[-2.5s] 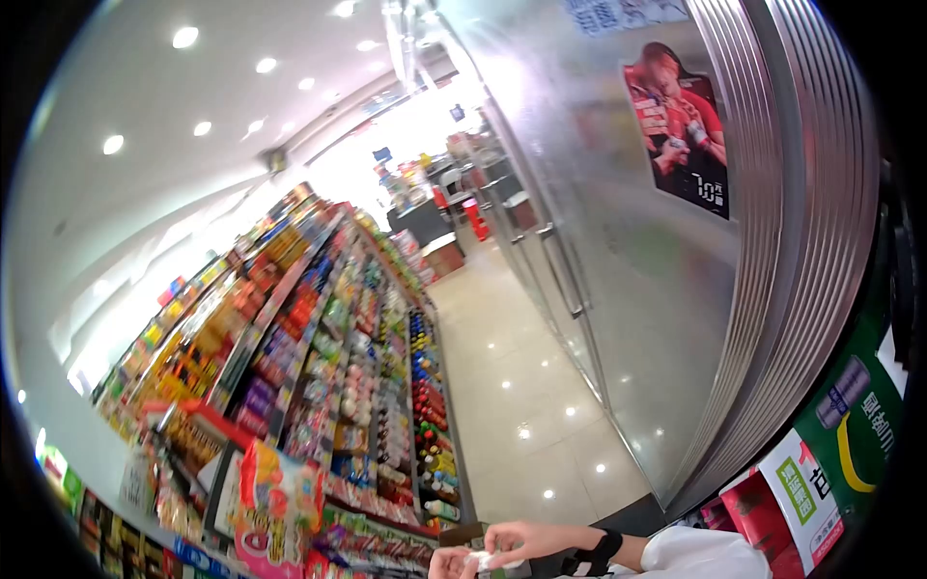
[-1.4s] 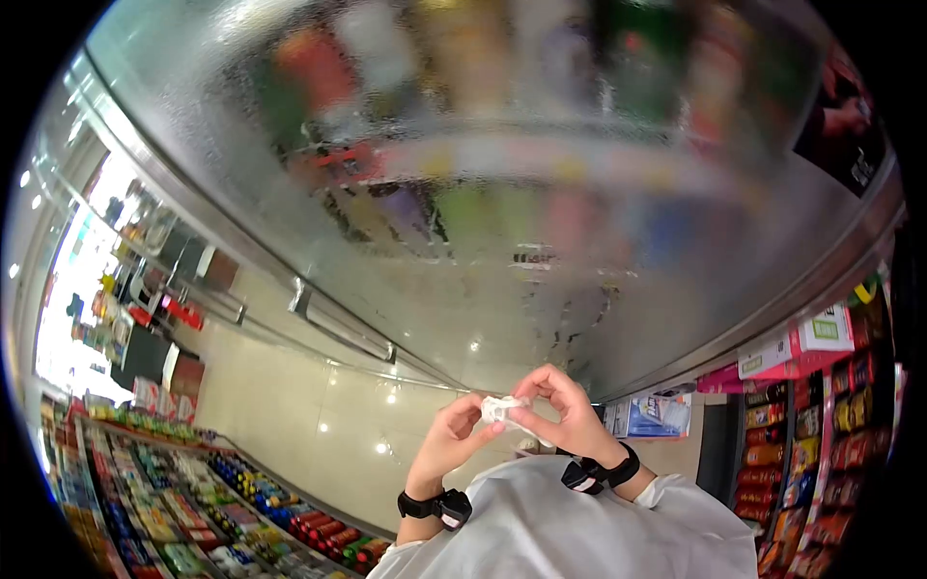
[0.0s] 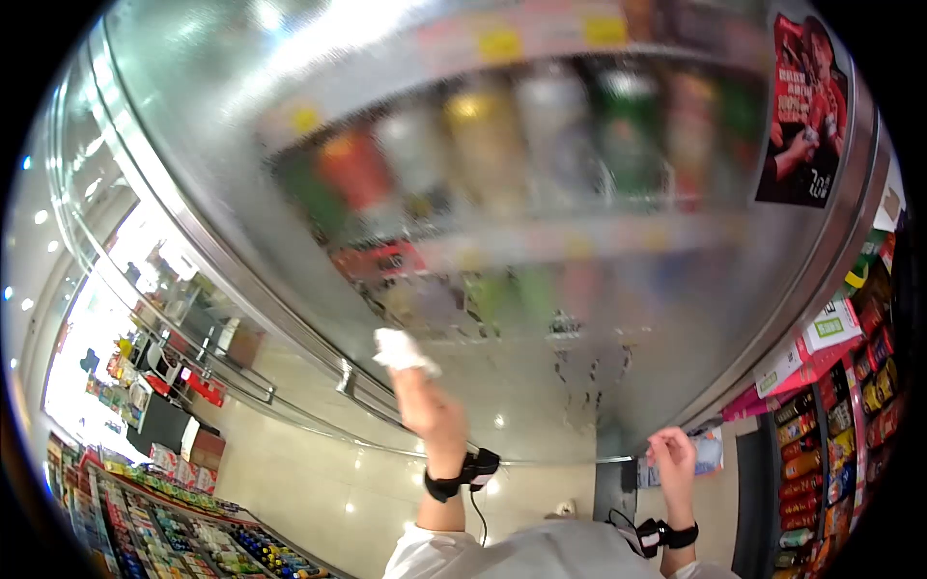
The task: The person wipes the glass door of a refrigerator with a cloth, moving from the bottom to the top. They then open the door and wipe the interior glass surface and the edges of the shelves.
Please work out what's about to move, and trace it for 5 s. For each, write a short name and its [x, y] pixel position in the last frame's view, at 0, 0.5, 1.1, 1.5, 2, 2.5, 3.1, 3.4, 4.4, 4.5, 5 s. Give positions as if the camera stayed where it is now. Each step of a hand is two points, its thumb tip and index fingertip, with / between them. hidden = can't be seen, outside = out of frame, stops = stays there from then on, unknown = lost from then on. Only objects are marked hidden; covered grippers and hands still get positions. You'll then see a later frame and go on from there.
white wiping cloth: [398, 350] [426, 343] [622, 338] [724, 334] [601, 357] [419, 369] [640, 339] [708, 346] [372, 352] [366, 361] [366, 347]
left hand: [422, 382]/[404, 359] [500, 369]/[440, 340] [672, 365]/[626, 329] [743, 368]/[739, 327] [623, 387]/[606, 350] [457, 386]/[409, 365] [678, 373]/[633, 334] [728, 380]/[723, 343] [410, 354]/[357, 337] [408, 354]/[351, 340] [396, 335]/[354, 337]
right hand: [655, 439]/[654, 440] [679, 443]/[679, 446] [811, 353]/[831, 330] [804, 340]/[818, 333] [808, 342]/[819, 336] [807, 340]/[818, 333] [804, 339]/[816, 331] [802, 340]/[815, 330] [818, 325]/[824, 312] [817, 324]/[825, 312] [808, 338]/[818, 326]

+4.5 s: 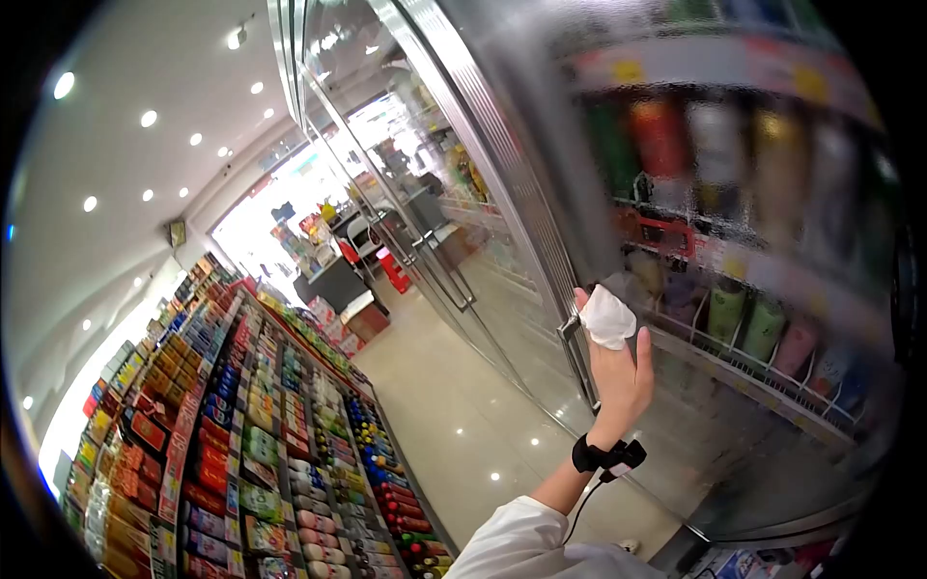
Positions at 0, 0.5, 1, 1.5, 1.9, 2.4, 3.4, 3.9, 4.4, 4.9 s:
white wiping cloth: [607, 317] [620, 305] [840, 357] [850, 467] [606, 278] [589, 264] hidden [650, 193] [551, 192] hidden
left hand: [645, 330]/[603, 292] [653, 308]/[611, 290] [868, 400]/[858, 336] [825, 488]/[844, 472] [638, 299]/[606, 261] [625, 280]/[582, 246] unknown

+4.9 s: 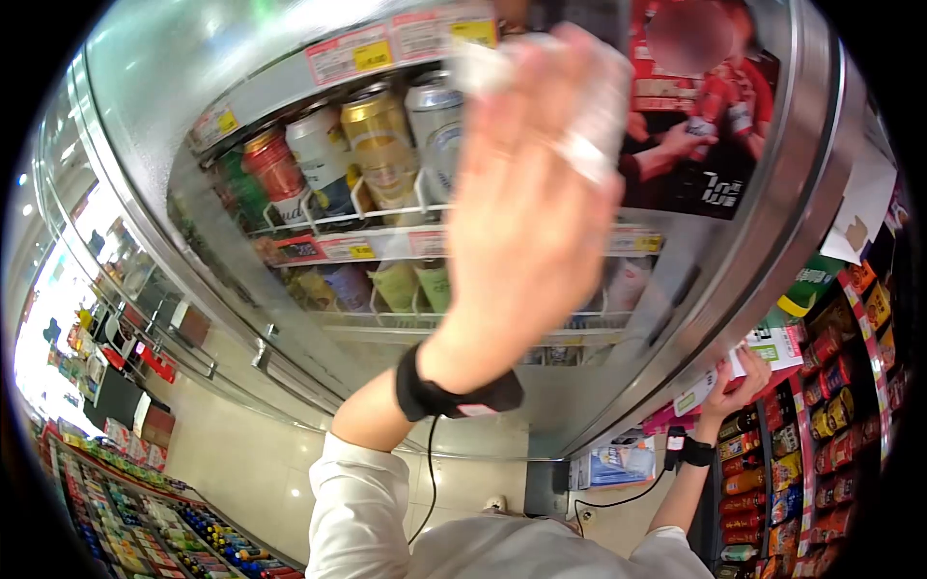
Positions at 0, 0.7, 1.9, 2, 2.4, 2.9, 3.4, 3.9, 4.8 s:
white wiping cloth: [558, 94] [684, 219] [146, 253] [119, 259] [128, 206] [130, 201] [137, 206] [199, 105] [285, 167]
left hand: [593, 171]/[583, 75] [686, 296]/[694, 186] [115, 271]/[133, 235] [96, 280]/[111, 249] [136, 215]/[140, 198] [151, 197]/[139, 177] [171, 203]/[168, 208] [247, 122]/[226, 111] [316, 195]/[301, 151]
right hand: [729, 361]/[742, 350] [572, 477]/[595, 438] [591, 447]/[603, 456] [627, 443]/[637, 456] [739, 408]/[736, 394] [761, 400]/[750, 401] [763, 376]/[757, 368] [753, 362]/[744, 363] [721, 360]/[740, 363]

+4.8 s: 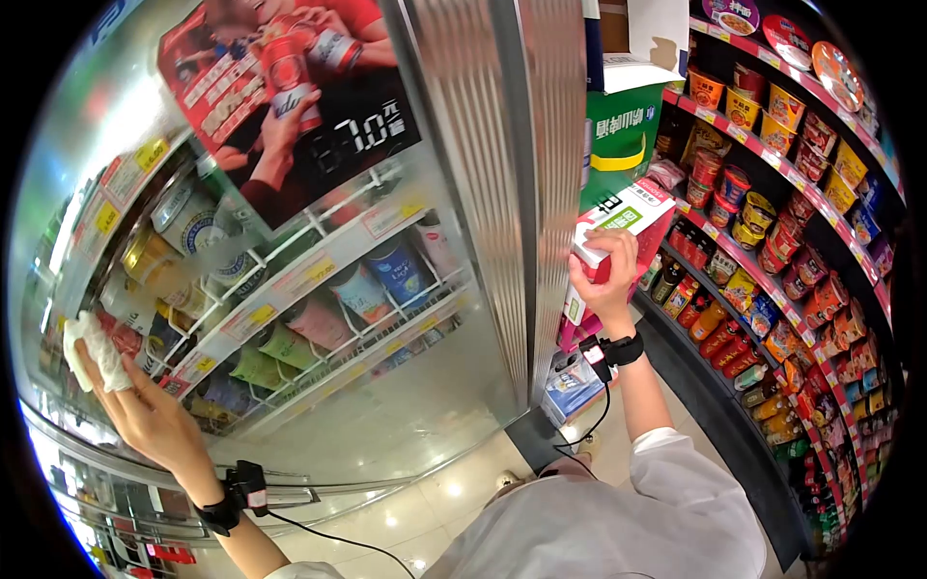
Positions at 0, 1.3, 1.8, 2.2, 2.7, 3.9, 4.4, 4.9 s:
white wiping cloth: [94, 352] [208, 189] [314, 207] [71, 422] [89, 385] hidden [58, 429] hidden
left hand: [122, 358]/[96, 333] [246, 230]/[228, 157] [311, 274]/[301, 241] [90, 427]/[68, 409] [126, 392]/[88, 371] unknown
right hand: [573, 256]/[593, 247] [589, 258]/[590, 233] stops

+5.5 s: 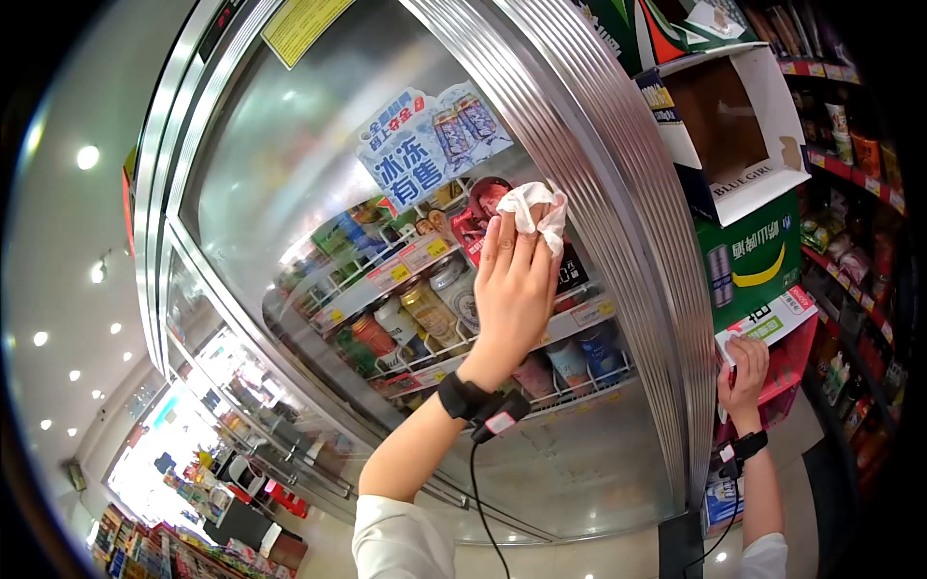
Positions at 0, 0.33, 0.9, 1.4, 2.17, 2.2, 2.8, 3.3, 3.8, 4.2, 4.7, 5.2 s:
white wiping cloth: [533, 211] [323, 268] [251, 296] [497, 154] [236, 312] [239, 314] [394, 202] [462, 137] [219, 273] [214, 251] [399, 56] [322, 77]
left hand: [550, 256]/[547, 214] [343, 292]/[334, 275] [265, 295]/[260, 286] [514, 201]/[509, 161] [254, 313]/[245, 298] [254, 319]/[246, 305] [420, 241]/[408, 204] [477, 178]/[460, 142] [233, 271]/[225, 269] [231, 247]/[226, 244] [445, 100]/[422, 60] [330, 108]/[330, 69]

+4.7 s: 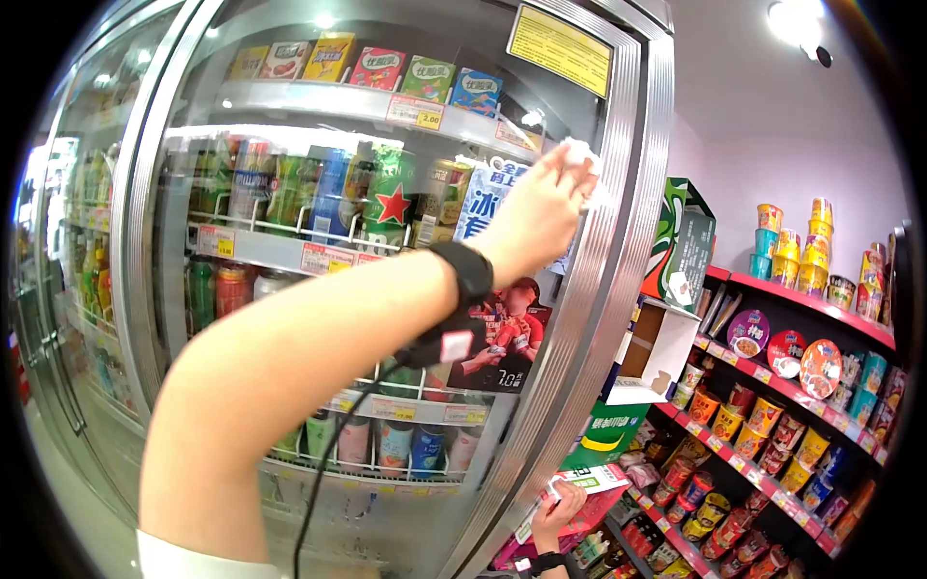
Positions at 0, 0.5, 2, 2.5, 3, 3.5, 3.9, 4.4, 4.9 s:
white wiping cloth: [582, 162] [537, 102] [588, 122] [245, 17] [316, 14] [593, 193] [489, 44] [237, 12] outside
left hand: [570, 215]/[584, 179] [510, 120]/[546, 106] [573, 148]/[594, 122] [230, 47]/[244, 20] [323, 51]/[317, 45] [576, 223]/[604, 197] [463, 66]/[497, 47] [233, 31]/[235, 17] outside

